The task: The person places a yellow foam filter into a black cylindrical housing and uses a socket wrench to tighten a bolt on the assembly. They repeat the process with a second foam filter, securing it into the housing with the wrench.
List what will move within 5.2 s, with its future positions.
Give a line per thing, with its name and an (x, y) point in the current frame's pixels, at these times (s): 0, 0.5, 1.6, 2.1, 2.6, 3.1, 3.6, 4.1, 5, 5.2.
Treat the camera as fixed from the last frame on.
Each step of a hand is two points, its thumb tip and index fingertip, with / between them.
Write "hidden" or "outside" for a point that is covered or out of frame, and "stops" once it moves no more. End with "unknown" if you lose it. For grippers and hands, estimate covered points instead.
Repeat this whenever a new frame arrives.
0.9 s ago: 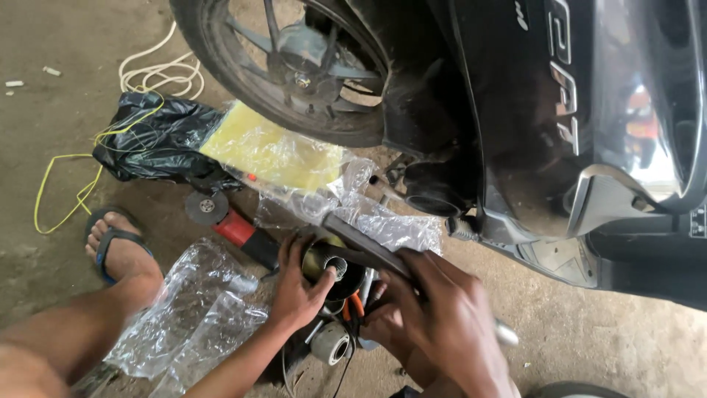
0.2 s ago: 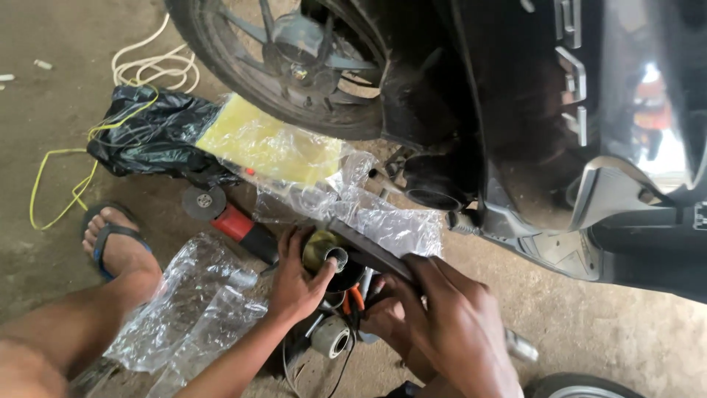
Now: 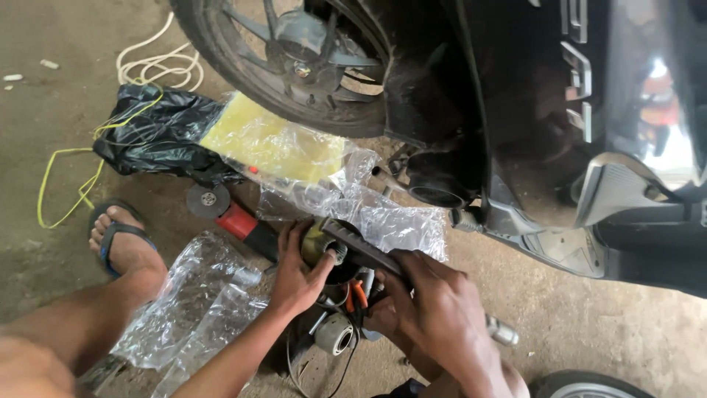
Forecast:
Y-shaped socket wrench: (407, 274) (424, 285) (376, 322) (481, 321) (432, 257) (363, 282) (344, 269) stops
black cylindrical housing with yellow packing: (330, 251) (322, 241) (317, 242) (309, 239) (311, 233) (317, 243) stops
left hand: (334, 256)/(310, 222) (316, 245)/(297, 215) (293, 240)/(289, 218) (283, 235)/(283, 220) (287, 230)/(278, 215) (298, 237)/(294, 217) (301, 237)/(296, 216) (307, 242)/(298, 217) (304, 238)/(296, 216) (303, 236)/(295, 215)
right hand: (385, 278)/(392, 265) (382, 295)/(387, 274) (370, 317)/(373, 287) (464, 329)/(480, 303) (418, 256)/(415, 255) (357, 274)/(349, 276) (348, 255)/(340, 241) (337, 260)/(330, 251) (361, 271)/(346, 246) (361, 306)/(347, 248)

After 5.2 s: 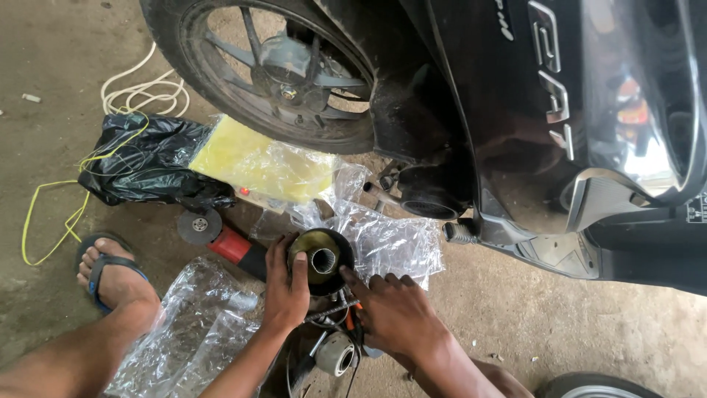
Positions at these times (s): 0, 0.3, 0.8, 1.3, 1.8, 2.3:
black cylindrical housing with yellow packing: (321, 261) (319, 261) (326, 293) (332, 279) (320, 282) (312, 278)
left hand: (302, 257)/(293, 235) (302, 258)/(290, 234) (307, 292)/(296, 267) (313, 279)/(291, 263) (296, 282)/(276, 271) (291, 270)/(259, 258)
right hand: (363, 326)/(346, 266) (366, 290)/(361, 262) (372, 283)/(356, 272) (329, 227)/(324, 217) (304, 210)/(305, 203) (306, 218)/(306, 210)

